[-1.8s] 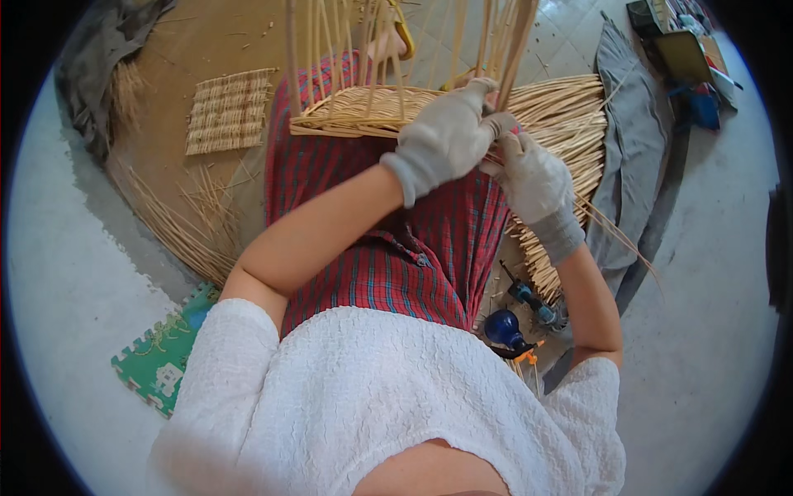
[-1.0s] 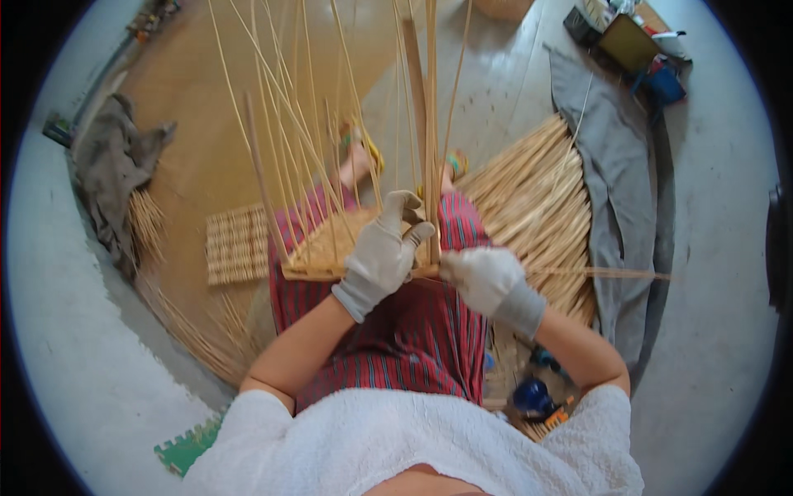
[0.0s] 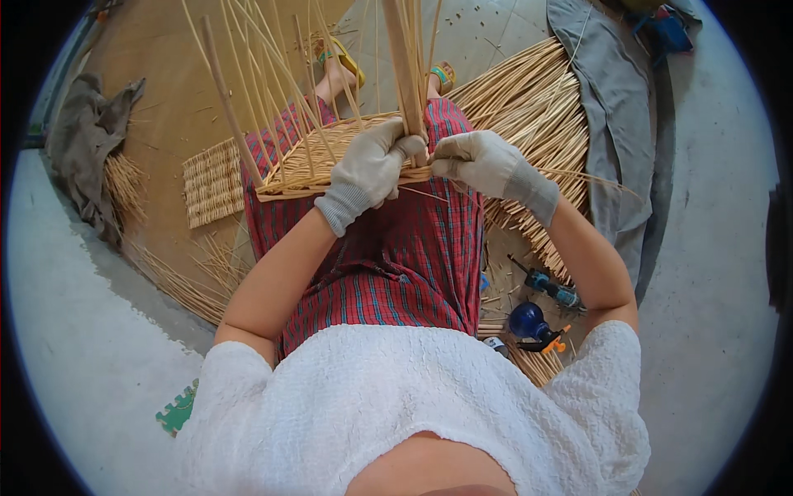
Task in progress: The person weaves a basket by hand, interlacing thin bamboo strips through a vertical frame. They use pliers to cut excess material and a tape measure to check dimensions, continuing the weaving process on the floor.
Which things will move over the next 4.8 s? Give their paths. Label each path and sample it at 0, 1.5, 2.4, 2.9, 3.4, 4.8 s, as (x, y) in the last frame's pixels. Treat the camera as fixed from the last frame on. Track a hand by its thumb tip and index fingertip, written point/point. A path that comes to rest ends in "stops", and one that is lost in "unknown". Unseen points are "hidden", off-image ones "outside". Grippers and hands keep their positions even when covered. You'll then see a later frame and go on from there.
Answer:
partly woven basket with upright stakes: (337, 146) (378, 151) (372, 155) (367, 158) (380, 151) (354, 160)
left hand: (417, 139)/(422, 143) (343, 217)/(338, 200) (315, 192)/(318, 173) (307, 190)/(314, 177) (312, 182)/(316, 174) (322, 186)/(321, 180)
right hand: (435, 172)/(434, 166) (472, 198)/(469, 178) (312, 36)/(308, 13) (414, 226)/(407, 232) (317, 131)/(296, 89) (262, 115)/(261, 112)

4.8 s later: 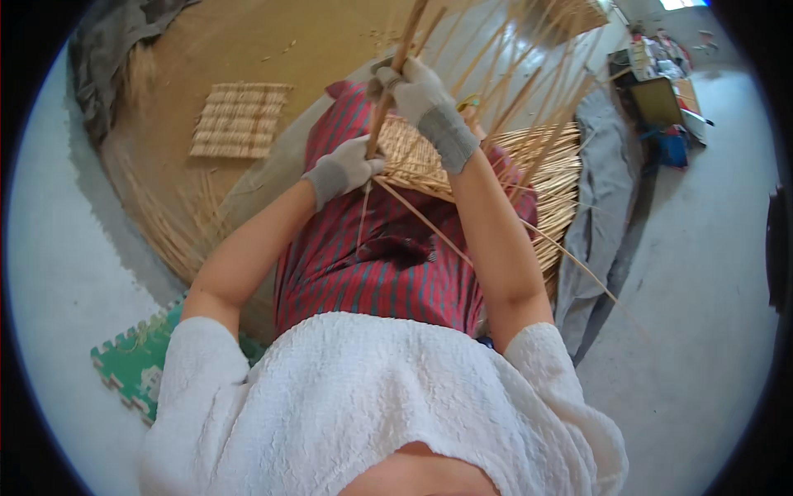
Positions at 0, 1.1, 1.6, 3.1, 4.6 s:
partly woven basket with upright stakes: (434, 155) (450, 163) (439, 160) (439, 150) (446, 160)
left hand: (383, 165)/(382, 160) (367, 141)/(376, 140) (378, 162)/(383, 154) (403, 158)/(389, 165) (404, 175)/(427, 139)
right hand: (385, 75)/(380, 71) (386, 107)/(397, 92) (424, 208)/(419, 190) (426, 148)/(444, 141) (404, 99)/(403, 97)

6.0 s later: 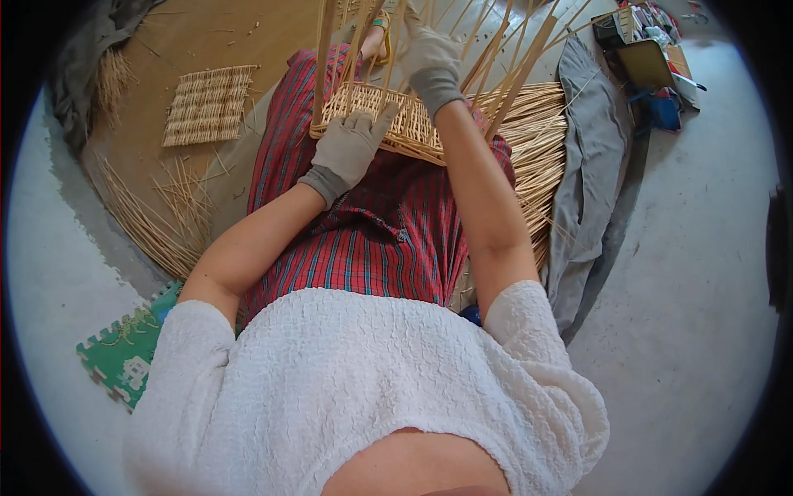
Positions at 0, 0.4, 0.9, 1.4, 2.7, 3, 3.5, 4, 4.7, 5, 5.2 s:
partly woven basket with upright stakes: (399, 118) (395, 114) (401, 120) (404, 116) (396, 113) (393, 111) (394, 109) (403, 114) (409, 105) (398, 101) (390, 107)
left hand: (367, 135)/(394, 105) (369, 136)/(396, 108) (365, 137)/(388, 121) (391, 139)/(409, 120) (415, 151)/(429, 135) (423, 147)/(430, 131) (418, 153)/(446, 123) (438, 160)/(451, 146) (434, 151)/(469, 122) (432, 151)/(461, 124) (425, 158)/(450, 128)
right hand: (402, 43)/(413, 7) (431, 7)/(467, 1) (505, 163)/(485, 153) (451, 53)/(477, 37) (458, 74)/(479, 47) (455, 113)/(469, 100) (495, 135)/(510, 112) (479, 90)/(519, 80) (513, 68)/(557, 42) (470, 134)/(496, 98) (456, 171)/(473, 141)

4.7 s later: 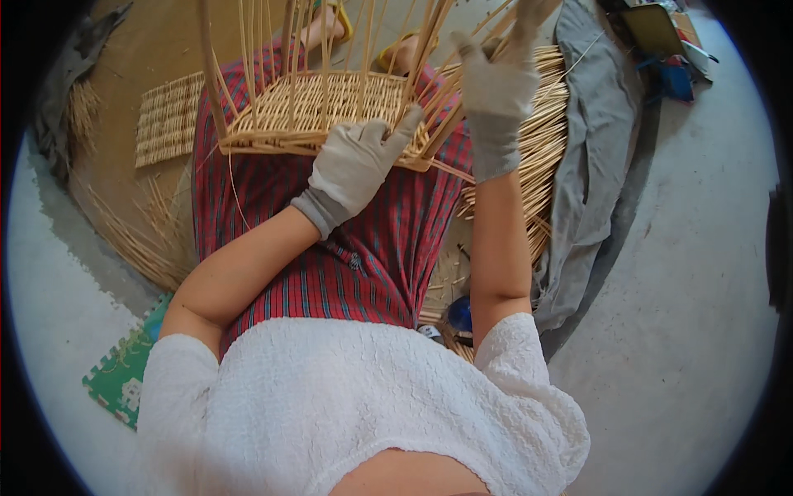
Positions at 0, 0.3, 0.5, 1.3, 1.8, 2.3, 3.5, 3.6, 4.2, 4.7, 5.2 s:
partly woven basket with upright stakes: (328, 105) (317, 102) (312, 109) (328, 105) (300, 101) (327, 139) (336, 105) (338, 107) (350, 105) (333, 97) (327, 99)
left hand: (380, 149)/(416, 110) (371, 153)/(400, 117) (366, 162)/(389, 123) (395, 163)/(410, 138) (414, 149)/(400, 128) (342, 238)/(331, 193) (274, 116)/(279, 102) (274, 117)/(279, 102) (280, 119)/(283, 104) (283, 129)/(282, 112) (283, 129)/(282, 114)
right hand: (462, 32)/outside (409, 130)/(437, 78) (407, 173)/(423, 133) (428, 172)/(427, 147) (430, 168)/(482, 134) (429, 192)/(431, 171) (305, 147)/(311, 126) (303, 147)/(310, 128) (302, 78)/(308, 27) (326, 65)/(326, 33) outside

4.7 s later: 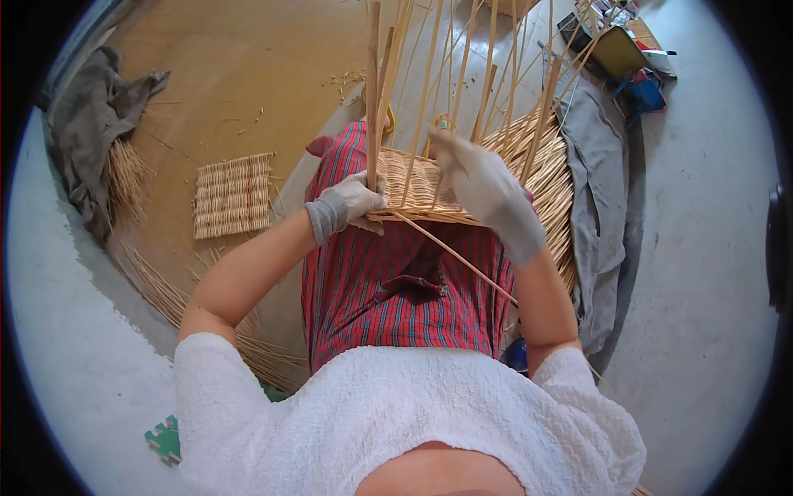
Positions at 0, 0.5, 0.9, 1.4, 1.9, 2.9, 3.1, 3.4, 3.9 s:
partly woven basket with upright stakes: (428, 180) (431, 181) (439, 184) (432, 190) (429, 190) (410, 189) (407, 187) (421, 190) (435, 191)
left hand: (389, 204)/(385, 191) (389, 204)/(385, 193) (384, 196)/(387, 186) (386, 194)/(385, 188) (395, 193)/(383, 191) (366, 182)/(374, 187) (383, 192)/(379, 165) (409, 211)/(428, 187) (410, 210)/(430, 175)
right hand: (448, 157)/(439, 132) (371, 66)/(414, 32) (490, 155)/(488, 142) (458, 232)/(461, 214) (449, 186)/(447, 171) (422, 209)/(435, 159) (424, 208)/(432, 173) (455, 233)/(454, 211) (488, 151)/(480, 132)

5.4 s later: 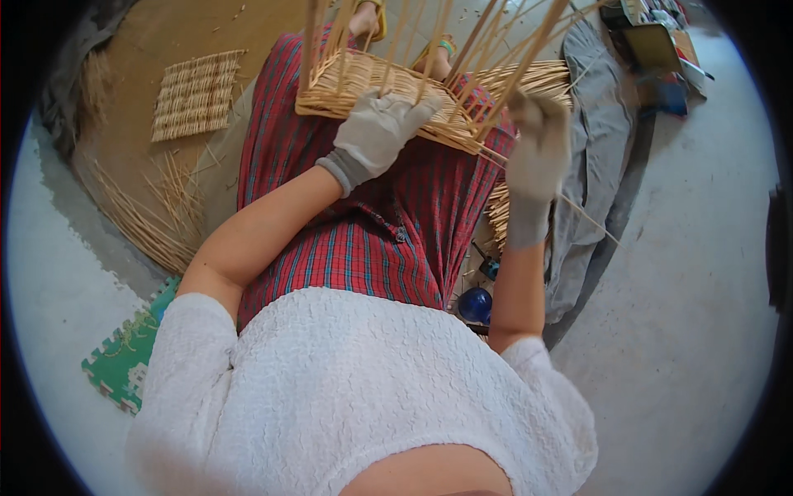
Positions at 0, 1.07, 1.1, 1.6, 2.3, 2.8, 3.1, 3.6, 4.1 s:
partly woven basket with upright stakes: (396, 93) (395, 88) (394, 88) (405, 105) (406, 95) (395, 104) (372, 90) (390, 91) (390, 91)
thin bamboo strip: hidden hidden hidden hidden hidden (204, 176) (260, 170) (448, 172) (462, 189)
left hand: (414, 130)/(434, 100) (308, 18)/(335, 25) (295, 18)/(331, 33) (334, 54)/(338, 53) (232, 224)/(221, 220) (221, 184)/(219, 183) (333, 142)/(348, 122) (414, 156)/(429, 141) (407, 170)/(421, 163)
right hand: (528, 107)/(527, 101) (433, 129)/(451, 94) (428, 129)/(445, 94) (442, 151)/(462, 121) (459, 153)/(482, 125) (455, 155)/(468, 127) (469, 178)/(464, 160) (511, 196)/(498, 175) (445, 176)/(437, 166)

